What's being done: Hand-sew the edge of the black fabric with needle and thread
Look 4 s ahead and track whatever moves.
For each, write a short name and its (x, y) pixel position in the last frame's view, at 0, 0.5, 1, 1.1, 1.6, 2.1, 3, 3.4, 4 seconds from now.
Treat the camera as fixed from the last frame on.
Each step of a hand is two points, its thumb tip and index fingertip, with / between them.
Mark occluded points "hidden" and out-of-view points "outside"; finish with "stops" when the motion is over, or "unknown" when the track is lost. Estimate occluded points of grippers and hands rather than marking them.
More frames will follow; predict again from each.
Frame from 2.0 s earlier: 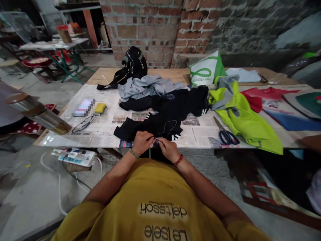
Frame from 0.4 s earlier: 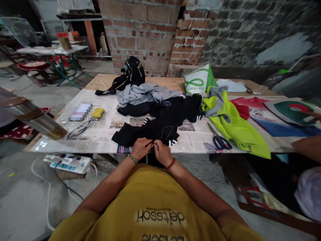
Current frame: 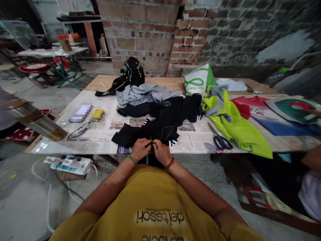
sewing needle with pale thread: (153, 143) (158, 133) (152, 141) (152, 141) (150, 141) (155, 140) (157, 139) (153, 137) (167, 116)
right hand: (154, 145)/(152, 143) (161, 135)/(159, 130) (154, 142)/(152, 141) (154, 141)/(151, 141) (152, 141)/(150, 142) (156, 136)/(156, 138) (157, 135)/(159, 136) (155, 131)/(156, 133) (171, 106)/(171, 108)

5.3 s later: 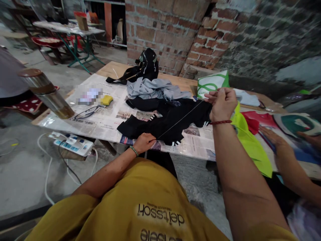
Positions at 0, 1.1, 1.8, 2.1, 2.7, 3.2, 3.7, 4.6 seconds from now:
sewing needle with pale thread: (206, 98) (175, 130) (175, 130) (175, 129) (164, 140) (163, 140) (162, 138) (159, 137)
right hand: (222, 89)/(220, 90) (181, 122)/(179, 123) (180, 123)/(178, 123) (179, 123)/(177, 122) (168, 140)/(163, 139) (167, 141)/(162, 139) (166, 141)/(161, 138) (161, 137)/(158, 138)

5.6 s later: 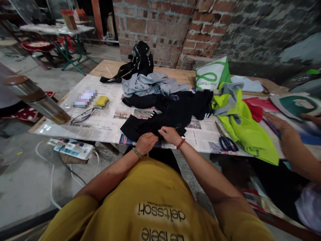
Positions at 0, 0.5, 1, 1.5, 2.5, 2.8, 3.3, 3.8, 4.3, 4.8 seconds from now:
sewing needle with pale thread: (159, 132) (158, 133) (158, 135) (166, 141) (159, 139) (158, 139) (161, 142) (161, 138) (161, 137) (158, 136)
right hand: (158, 131)/(161, 136) (157, 132)/(161, 137) (157, 134)/(159, 139) (168, 140)/(166, 140) (160, 140)/(161, 141) (161, 141)/(158, 142) (164, 144)/(161, 145) (162, 137)/(162, 139) (163, 138)/(163, 133) (160, 134)/(160, 133)

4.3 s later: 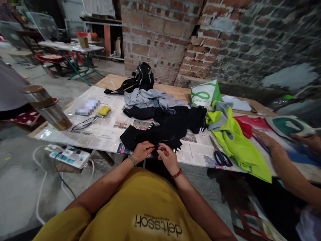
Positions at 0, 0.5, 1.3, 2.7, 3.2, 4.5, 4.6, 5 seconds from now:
sewing needle with pale thread: (158, 148) (155, 146) (157, 146) (198, 115) (189, 124) (177, 138) (177, 139) (158, 151)
right hand: (160, 149)/(160, 144) (157, 145)/(158, 144) (158, 143)/(157, 143) (209, 111)/(209, 111) (198, 117)/(196, 117) (182, 133)/(180, 132) (182, 136)/(179, 134) (159, 153)/(156, 151)

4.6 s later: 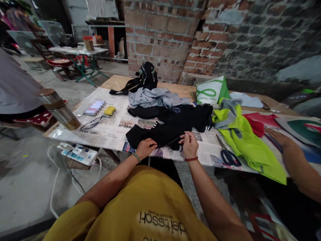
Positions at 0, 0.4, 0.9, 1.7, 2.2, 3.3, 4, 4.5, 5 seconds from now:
sewing needle with pale thread: (181, 137) (162, 149) (161, 149) (159, 147) (158, 146) (160, 148) (168, 147) (170, 143) (166, 134)
right hand: (186, 134)/(183, 132) (164, 152)/(161, 150) (163, 151)/(161, 151) (160, 149)/(159, 150) (159, 148)/(158, 149) (163, 147)/(160, 148) (174, 145)/(170, 143) (175, 144)/(174, 142) (167, 137)/(165, 134)

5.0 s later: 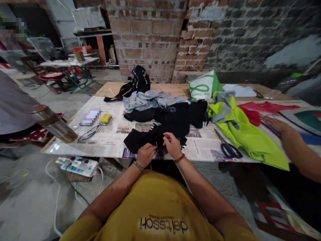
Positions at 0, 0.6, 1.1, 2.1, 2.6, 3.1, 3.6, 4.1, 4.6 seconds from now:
sewing needle with pale thread: (164, 136) (158, 146) (159, 147) (166, 140) (166, 134) (184, 122) (195, 116) (203, 113) (196, 119)
right hand: (165, 138)/(163, 136) (159, 146)/(157, 146) (159, 145)/(158, 147) (166, 136)/(167, 137) (170, 127)/(171, 127) (190, 115)/(192, 115) (204, 109)/(206, 109) (215, 108)/(217, 107) (204, 114)/(205, 113)

